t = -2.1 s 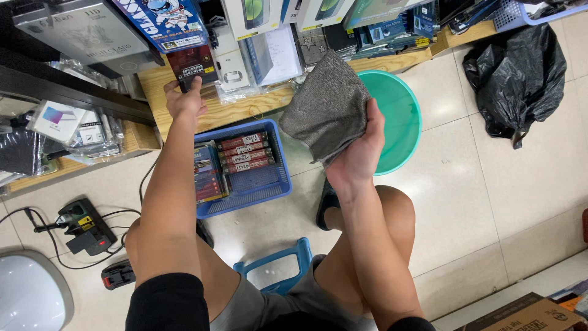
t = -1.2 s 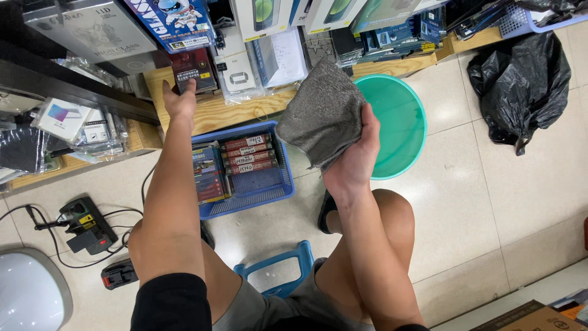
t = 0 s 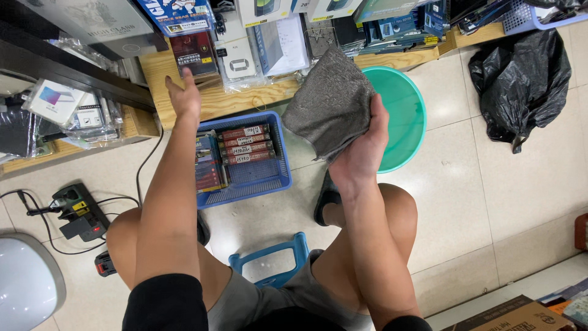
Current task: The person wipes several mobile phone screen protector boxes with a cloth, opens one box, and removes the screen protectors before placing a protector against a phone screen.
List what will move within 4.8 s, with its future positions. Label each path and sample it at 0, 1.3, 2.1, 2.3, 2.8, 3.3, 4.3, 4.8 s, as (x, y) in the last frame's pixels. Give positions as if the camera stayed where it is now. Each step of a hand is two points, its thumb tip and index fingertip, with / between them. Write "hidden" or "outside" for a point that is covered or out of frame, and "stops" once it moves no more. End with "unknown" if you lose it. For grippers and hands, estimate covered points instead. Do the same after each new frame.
gray cleaning cloth: (329, 103) (341, 109) (351, 114) (291, 148) (273, 156) (321, 117) (279, 143) (290, 127)
dark red screen protector box: (250, 157) (250, 159) (283, 222) outside (241, 249) (241, 256) (263, 242) (221, 242)
left hand: (188, 68)/(169, 77) (249, 170)/(251, 156) (240, 123)/(252, 114) (197, 136)/(225, 124) (236, 154)/(267, 144) (239, 159)/(258, 140) (253, 142)/(262, 129) (219, 124)/(222, 115)
right hand: (383, 93)/(353, 86) (398, 101)/(365, 90) (371, 127)/(361, 109) (277, 166)/(282, 141) (255, 186)/(257, 132) (347, 121)/(337, 107) (270, 164)/(267, 121) (301, 142)/(293, 116)

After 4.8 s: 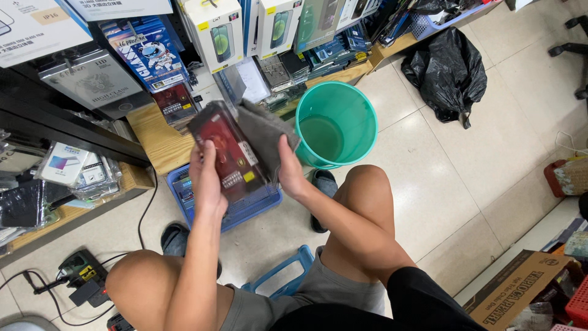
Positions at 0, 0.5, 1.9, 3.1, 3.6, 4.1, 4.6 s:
gray cleaning cloth: (265, 131) (246, 152) (264, 142) (262, 146) (264, 154) (248, 158) (248, 170)
dark red screen protector box: (228, 152) (203, 149) (230, 169) (241, 192) (232, 191) (203, 159) (166, 151)
left hand: (210, 141)/(211, 137) (165, 148)/(186, 128) (209, 145)/(240, 146) (241, 172)/(239, 146) (211, 163)/(232, 148) (207, 152)/(137, 147) (188, 145)/(101, 152)
right hand: (275, 137)/(265, 124) (250, 163)/(230, 141) (271, 145)/(251, 121) (269, 143)/(259, 134) (261, 133)/(273, 161) (264, 141)/(239, 142) (264, 146)/(242, 151)

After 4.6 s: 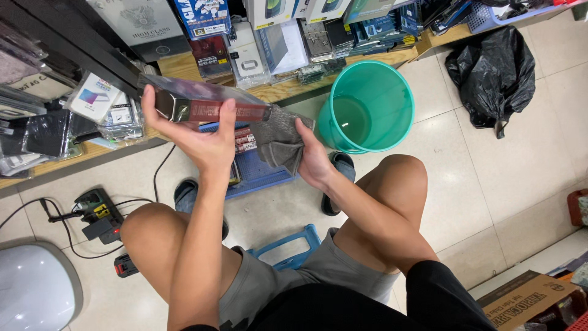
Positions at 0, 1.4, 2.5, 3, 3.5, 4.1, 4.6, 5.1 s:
gray cleaning cloth: (278, 140) (324, 139) (391, 91) (330, 125) (326, 128) (355, 140) stops
dark red screen protector box: (207, 103) (263, 117) (261, 116) (260, 122) (262, 129) (272, 129) (278, 133) (255, 132)
left hand: (229, 100)/(142, 92) (288, 122)/(231, 85) (284, 123)/(232, 88) (287, 129)/(230, 90) (289, 139)/(233, 95) (301, 148)/(264, 103) (295, 144)/(286, 118) (287, 146)/(296, 122)
right hand: (300, 118)/(275, 119) (327, 122)/(336, 141) (399, 76)/(392, 77) (317, 135)/(318, 133) (321, 135)/(328, 130) (291, 140)/(289, 122) (295, 146)/(301, 123) (301, 147)/(303, 126)

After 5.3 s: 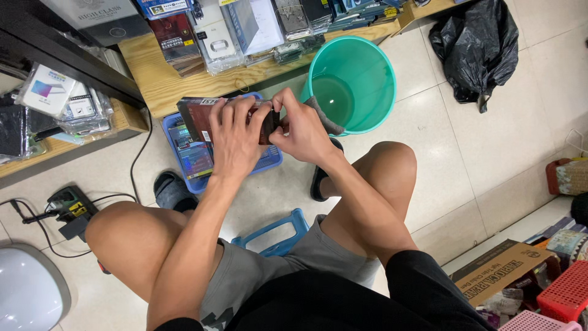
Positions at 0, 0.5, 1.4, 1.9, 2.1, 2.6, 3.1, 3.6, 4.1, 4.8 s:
dark red screen protector box: (228, 118) (226, 111) (236, 115) (238, 113) (241, 109) (251, 109) (239, 110) (242, 110) (248, 112) (261, 57)
left hand: (264, 127)/(268, 103) (259, 123)/(259, 96) (262, 124)/(253, 91) (259, 130)/(243, 94) (263, 125)/(246, 106) (268, 126)/(243, 83) (260, 126)/(221, 75) (273, 137)/(223, 71) (262, 132)/(236, 87) (280, 117)/(190, 77)
right hand: (278, 131)/(277, 110) (282, 123)/(284, 98) (273, 116)/(264, 89) (278, 118)/(275, 83) (263, 127)/(271, 99) (271, 105)/(258, 107) (253, 133)/(247, 110) (256, 129)/(252, 113) (258, 127)/(261, 91) (309, 73)/(306, 62)

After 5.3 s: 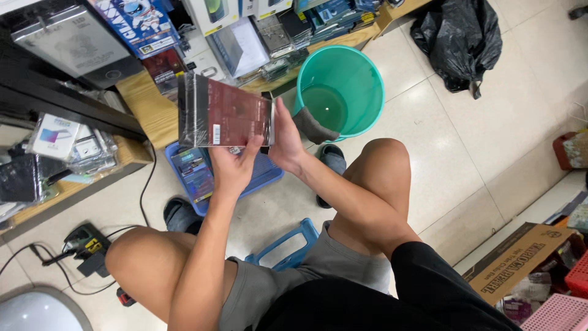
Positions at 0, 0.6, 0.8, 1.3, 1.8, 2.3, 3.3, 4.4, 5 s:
dark red screen protector box: (226, 113) (144, 109) (151, 117) (194, 123) (254, 159) (178, 183) (192, 173) stops
stack of screen protectors in white sleeves: hidden (252, 106) (266, 98) (296, 78) (302, 72) (291, 82) (285, 101) (246, 136) (281, 145)
yellow rubber band: hidden (262, 106) (281, 98) (312, 82) (311, 71) (298, 78) (288, 101) (248, 136) (302, 86)
left hand: (264, 136)/(240, 112) (151, 120)/(152, 111) (100, 122)/(140, 109) (153, 123)/(190, 106) (254, 162)/(238, 151) (210, 195)/(205, 188) (209, 177)/(209, 165) (253, 138)/(243, 123) (282, 156)/(282, 134)
right hand: (273, 91)/(247, 95) (268, 92)/(272, 79) (285, 82)/(283, 76) (329, 72)/(321, 63) (337, 68)/(335, 60) (325, 75)/(324, 66) (317, 89)/(315, 84) (251, 136)/(252, 136) (314, 72)/(313, 73)

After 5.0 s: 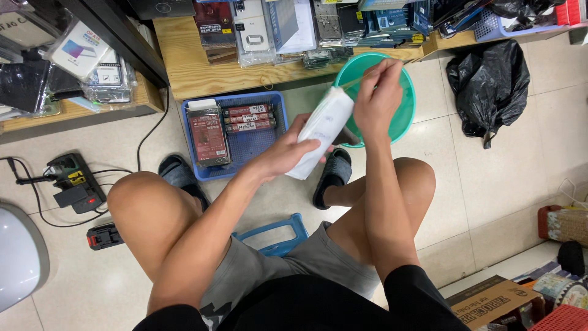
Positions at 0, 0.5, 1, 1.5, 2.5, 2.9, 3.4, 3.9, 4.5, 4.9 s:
stack of screen protectors in white sleeves: (321, 131) (310, 127) (314, 125) (308, 118) (310, 113) (316, 111) (323, 116) (316, 116) (279, 87) (303, 92)
yellow rubber band: (354, 82) (307, 84) (279, 85) (262, 80) (261, 77) (267, 79) (263, 78) (263, 78) hidden hidden
left hand: (320, 143)/(324, 122) (310, 135)/(312, 107) (310, 135)/(319, 122) (299, 131)/(311, 120) (302, 128)/(314, 122) (309, 131)/(319, 124) (317, 134)/(323, 127) (307, 126)/(318, 121) (269, 87)/(281, 79) (300, 94)/(296, 83)
right hand: (379, 71)/(378, 72) (304, 106)/(306, 104) (280, 82)/(278, 81) (253, 82)/(251, 82) (252, 75)/(256, 75) (265, 79)/(265, 75) (284, 127)/(293, 123) (287, 119)/(294, 118) (344, 61)/(311, 69) (312, 97)/(318, 97)

